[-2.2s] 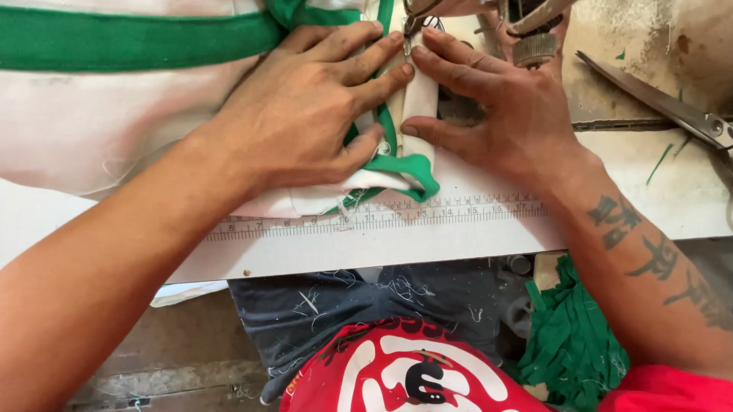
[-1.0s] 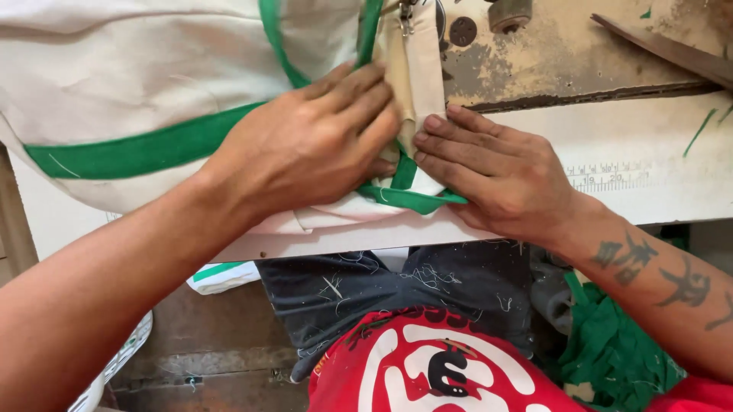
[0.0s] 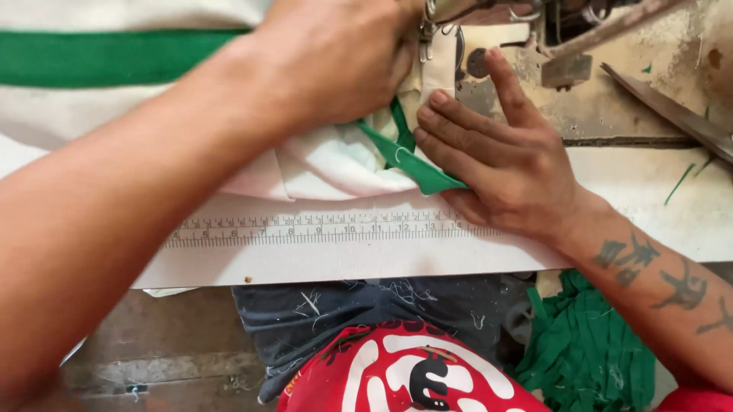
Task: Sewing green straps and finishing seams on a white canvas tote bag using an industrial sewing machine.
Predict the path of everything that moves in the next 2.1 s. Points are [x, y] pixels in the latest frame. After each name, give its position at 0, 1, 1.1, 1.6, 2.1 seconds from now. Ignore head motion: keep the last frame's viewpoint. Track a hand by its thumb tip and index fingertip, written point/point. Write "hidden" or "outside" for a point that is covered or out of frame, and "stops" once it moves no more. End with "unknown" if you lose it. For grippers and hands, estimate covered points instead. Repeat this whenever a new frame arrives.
white canvas tote bag with green straps: [183, 57] [168, 69] [181, 82] [196, 85] [199, 81]
left hand: [401, 42]/[385, 59] [405, 232]/[370, 114] [410, 242]/[375, 130] [405, 223]/[389, 148] [409, 218]/[426, 104]
right hand: [437, 207]/[415, 136] [441, 191]/[448, 167] [444, 188]/[442, 156] [447, 208]/[432, 161] [445, 166]/[438, 145]

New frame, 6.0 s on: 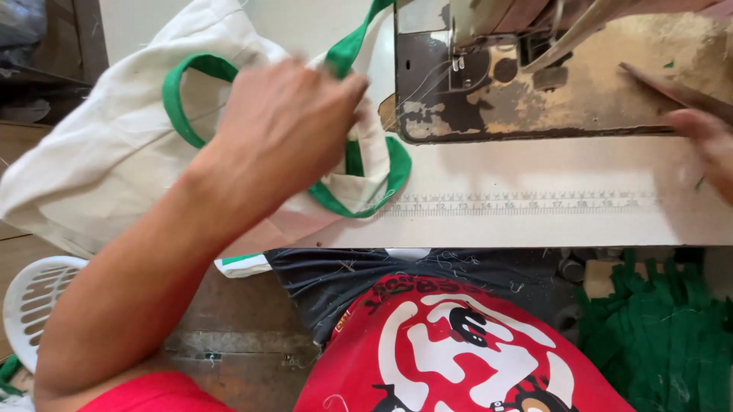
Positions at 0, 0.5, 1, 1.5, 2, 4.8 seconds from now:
white canvas tote bag with green straps: [172, 143] [168, 152] [159, 140] [147, 203] [181, 230] outside
large metal scissors: [708, 108] [565, 170] [535, 184] [523, 201] [596, 200] [597, 77]
left hand: [362, 117]/[342, 107] [406, 103]/[379, 106] [336, 136]/[394, 63] [283, 223]/[296, 235] [232, 190]/[161, 129] unknown
right hand: [662, 123]/[649, 120] [469, 162]/[507, 150] [403, 185]/[444, 177] [405, 205]/[443, 185] [494, 170]/[500, 130] unknown

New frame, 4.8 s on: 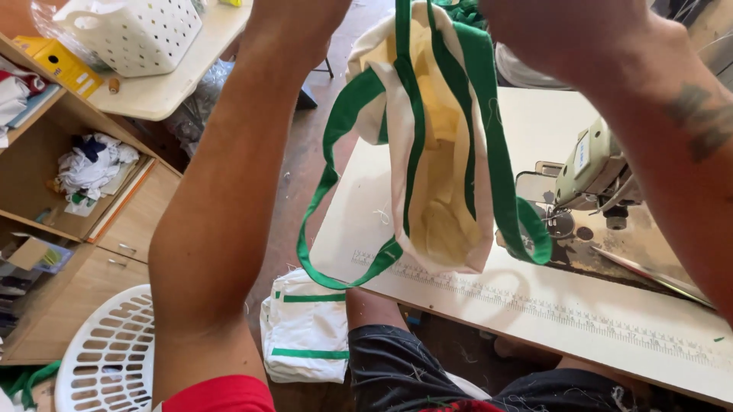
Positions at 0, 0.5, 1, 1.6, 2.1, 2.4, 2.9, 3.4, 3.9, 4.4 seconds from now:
white canvas tote bag with green straps: [424, 143] [426, 167] [433, 164] [414, 179] [400, 234] [391, 235] [345, 272] [374, 240] [375, 248] hidden
left hand: outside [336, 105]/[329, 93] [309, 164]/[302, 151] [372, 109]/[362, 100] [377, 249]/[351, 211] [279, 253]/[264, 251] [252, 285]/[246, 274] [385, 215]/[377, 184] [390, 226]/[390, 197] unknown

